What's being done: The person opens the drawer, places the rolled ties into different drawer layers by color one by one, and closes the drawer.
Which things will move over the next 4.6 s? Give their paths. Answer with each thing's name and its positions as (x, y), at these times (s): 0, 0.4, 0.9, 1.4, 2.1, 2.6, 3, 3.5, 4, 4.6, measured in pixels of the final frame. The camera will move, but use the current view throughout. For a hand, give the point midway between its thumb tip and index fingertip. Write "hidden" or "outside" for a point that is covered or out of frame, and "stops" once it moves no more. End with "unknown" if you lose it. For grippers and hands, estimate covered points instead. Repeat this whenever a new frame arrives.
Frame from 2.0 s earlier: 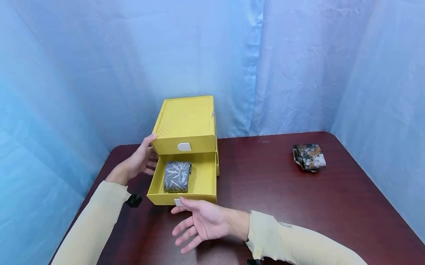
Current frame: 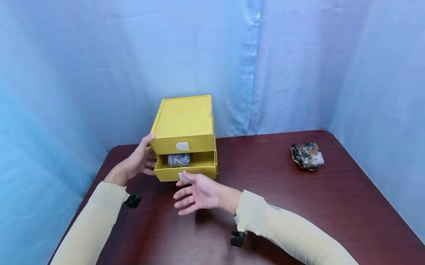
yellow plastic drawer with white handle: (186, 169) (186, 165) (187, 159) (171, 160) stops
right hand: (182, 178) (183, 171) (185, 162) (185, 162) (185, 162) (182, 158) (179, 147) stops

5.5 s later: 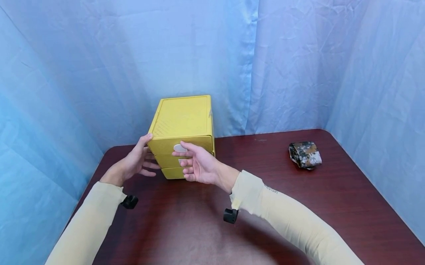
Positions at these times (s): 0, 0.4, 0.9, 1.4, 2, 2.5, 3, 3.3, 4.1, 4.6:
yellow plastic drawer with white handle: (181, 146) (179, 148) (177, 156) (177, 161) (176, 168) (177, 171) stops
right hand: (180, 149) (179, 153) (177, 168) (176, 177) (175, 192) (176, 199) (173, 203) (174, 203) (203, 236) (252, 206)

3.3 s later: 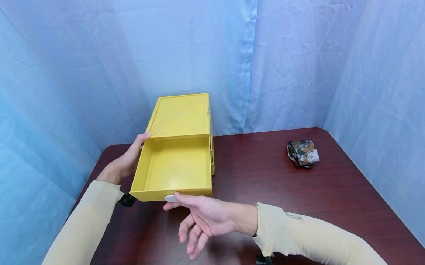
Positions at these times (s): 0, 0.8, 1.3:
right hand: (172, 202) (201, 234) (250, 204)

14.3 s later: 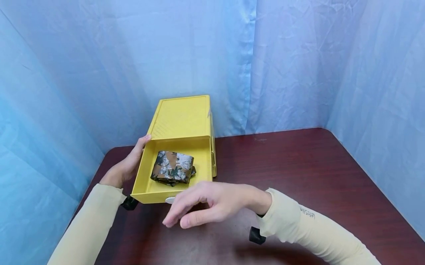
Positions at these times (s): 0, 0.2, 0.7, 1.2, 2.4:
right hand: (181, 224) (180, 231) (177, 212) (174, 205) (170, 206)

